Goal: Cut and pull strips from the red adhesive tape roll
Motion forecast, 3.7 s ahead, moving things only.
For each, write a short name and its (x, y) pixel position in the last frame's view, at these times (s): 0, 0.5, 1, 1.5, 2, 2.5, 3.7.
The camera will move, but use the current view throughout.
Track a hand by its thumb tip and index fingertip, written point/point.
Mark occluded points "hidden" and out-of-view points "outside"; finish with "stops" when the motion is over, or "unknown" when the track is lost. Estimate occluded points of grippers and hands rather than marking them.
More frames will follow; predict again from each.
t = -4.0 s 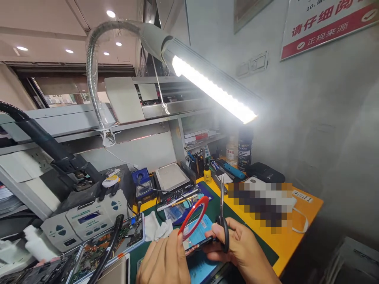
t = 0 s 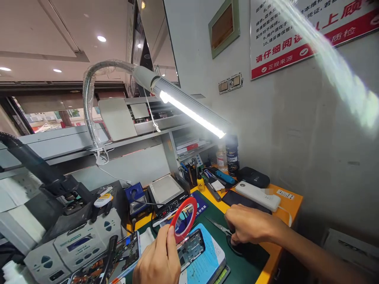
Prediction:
left hand: (170, 232)/(172, 225) (165, 232)/(169, 225) (166, 230)/(163, 221) (161, 230)/(164, 224) (162, 232)/(165, 225) (162, 234)/(165, 225) (168, 232)/(162, 219)
right hand: (225, 231)/(230, 227) (186, 204)/(187, 203) (185, 205)/(186, 206) (188, 206)/(189, 209) stops

